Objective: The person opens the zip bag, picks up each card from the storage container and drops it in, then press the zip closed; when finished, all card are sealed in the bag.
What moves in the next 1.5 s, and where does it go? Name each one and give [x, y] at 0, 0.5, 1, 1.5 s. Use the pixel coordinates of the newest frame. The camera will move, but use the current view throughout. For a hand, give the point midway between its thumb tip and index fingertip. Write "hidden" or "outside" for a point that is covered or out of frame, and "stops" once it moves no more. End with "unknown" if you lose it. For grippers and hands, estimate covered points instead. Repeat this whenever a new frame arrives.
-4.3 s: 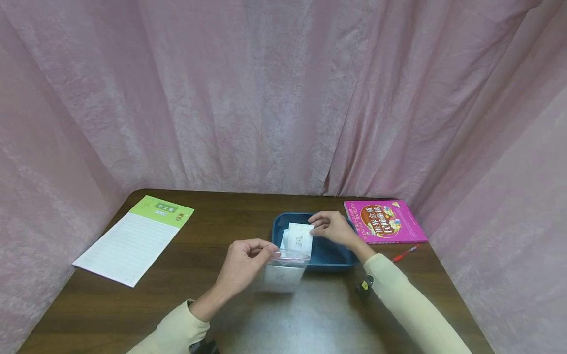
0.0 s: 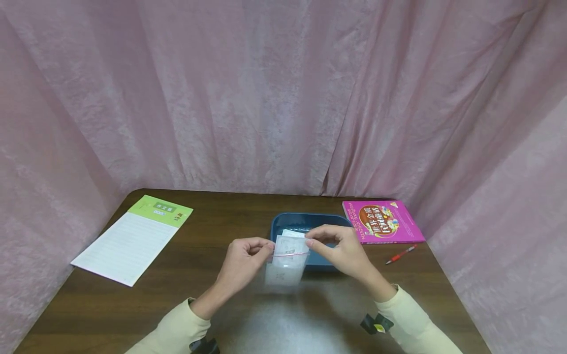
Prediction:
right hand: [304, 240] [301, 245] [302, 242] [304, 228]

